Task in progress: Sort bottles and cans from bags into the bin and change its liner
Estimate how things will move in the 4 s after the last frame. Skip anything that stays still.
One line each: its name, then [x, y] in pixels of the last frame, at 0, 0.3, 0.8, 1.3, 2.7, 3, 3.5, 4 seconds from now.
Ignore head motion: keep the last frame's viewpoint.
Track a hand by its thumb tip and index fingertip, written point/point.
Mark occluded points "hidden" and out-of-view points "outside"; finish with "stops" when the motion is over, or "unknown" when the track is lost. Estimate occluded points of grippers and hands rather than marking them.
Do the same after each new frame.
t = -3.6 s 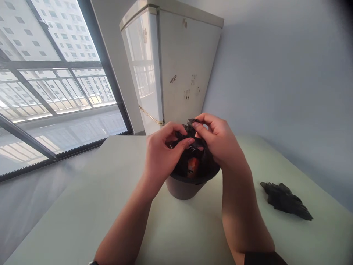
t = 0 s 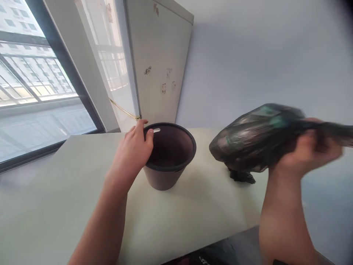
black bag of cans and bottles: [256, 138] [232, 143] [226, 146] [229, 151] [214, 158] stops
empty black bin liner: [242, 175] [242, 175] [242, 175] [242, 175] [192, 134] [183, 129] [171, 116] [163, 131]
left hand: [154, 131]/[152, 123] [155, 130]/[153, 123] [156, 131]/[153, 124] [157, 130]/[154, 125] [161, 123]/[161, 126] [124, 110]/[125, 113] [119, 104]/[121, 112] [121, 106]/[139, 116]
right hand: [305, 121]/[298, 124] [257, 129]/[256, 133] [249, 135]/[252, 138] [250, 147]/[250, 146] [213, 107]/[216, 103] [223, 105]/[220, 114] [215, 110]/[238, 83] [158, 152]/[145, 146]

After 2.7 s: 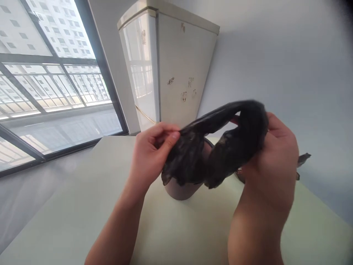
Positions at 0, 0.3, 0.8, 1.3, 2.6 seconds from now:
empty black bin liner: [215, 146] [205, 140] [193, 126] [186, 141] [186, 146]
left hand: [184, 133]/[183, 136] [150, 119]/[150, 121] [147, 114]/[148, 121] [149, 116]/[162, 124] [133, 132]/[141, 130]
right hand: [242, 119]/[245, 114] [255, 116]/[250, 126] [243, 122]/[275, 93] [178, 160]/[167, 154] [231, 126]/[236, 125]

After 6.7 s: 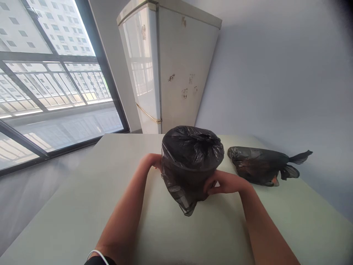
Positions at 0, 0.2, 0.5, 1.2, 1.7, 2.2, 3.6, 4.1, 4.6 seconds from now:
empty black bin liner: [191, 162] [191, 162] [191, 162] [193, 166] [197, 166] [197, 164] hidden hidden [203, 158]
right hand: [210, 194]/[205, 194] [221, 162]/[220, 157] [202, 182]/[197, 159] [199, 190]/[193, 168] [204, 189]/[197, 168] [209, 187]/[203, 169] unknown

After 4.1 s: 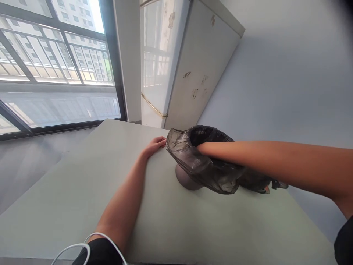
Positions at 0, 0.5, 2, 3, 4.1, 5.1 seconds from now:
small mauve trash bin: [201, 162] [201, 162] [221, 165] [333, 215] [343, 219] [343, 219]
black bag of cans and bottles: [256, 181] [256, 181] [256, 181] [256, 181] [244, 167] [186, 170]
empty black bin liner: hidden [207, 158] [218, 159] [352, 210] outside outside
left hand: [168, 141]/[167, 144] [167, 138]/[166, 141] [168, 142]/[168, 146] [170, 144]/[169, 145] [170, 143]/[169, 145] [169, 142]/[179, 146]

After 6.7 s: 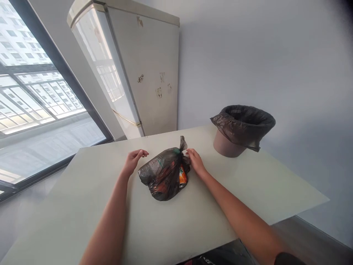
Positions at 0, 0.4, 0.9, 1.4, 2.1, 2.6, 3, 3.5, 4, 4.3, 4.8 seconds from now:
black bag of cans and bottles: [164, 174] [165, 173] [154, 168] [152, 166] [154, 169] [154, 169] [155, 167] [160, 163] stops
orange soda can: [183, 176] [173, 184] hidden hidden [158, 184] [161, 184] [162, 186] [166, 182] [169, 200] [158, 210] [158, 210]
orange soda can: hidden hidden hidden hidden hidden hidden hidden [152, 177] [152, 177] [152, 177] [162, 175]
left hand: [143, 150]/[147, 154] [158, 166]/[161, 156] [164, 174]/[167, 171] [155, 171]/[158, 172] [136, 167]/[139, 167] [122, 163]/[125, 166] [133, 164]/[134, 161] [133, 162]/[136, 163] [131, 162]/[134, 164] [131, 162]/[134, 164] [135, 161]/[138, 164]
right hand: [188, 148]/[185, 151] [179, 160]/[178, 161] [173, 174]/[171, 171] [180, 162]/[180, 164] [190, 153]/[189, 154] [197, 150]/[196, 149] [177, 181]/[173, 179] [167, 191]/[161, 174] [177, 214]/[164, 190] [170, 225]/[157, 199] [165, 182]/[171, 171]

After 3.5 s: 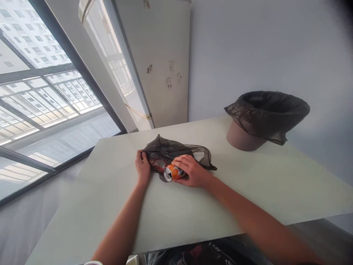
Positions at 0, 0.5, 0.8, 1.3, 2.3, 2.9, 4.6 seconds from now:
orange soda can: [175, 172] [177, 189] [167, 198] stops
orange soda can: [158, 165] [158, 165] [158, 165] [170, 165] [192, 162] [184, 187] [185, 186]
right hand: [176, 181]/[170, 165] [185, 203]/[173, 179] [178, 212]/[166, 187] [174, 173]/[180, 162] [200, 180]/[184, 161] [195, 194]/[178, 179] [192, 155]/[192, 148]

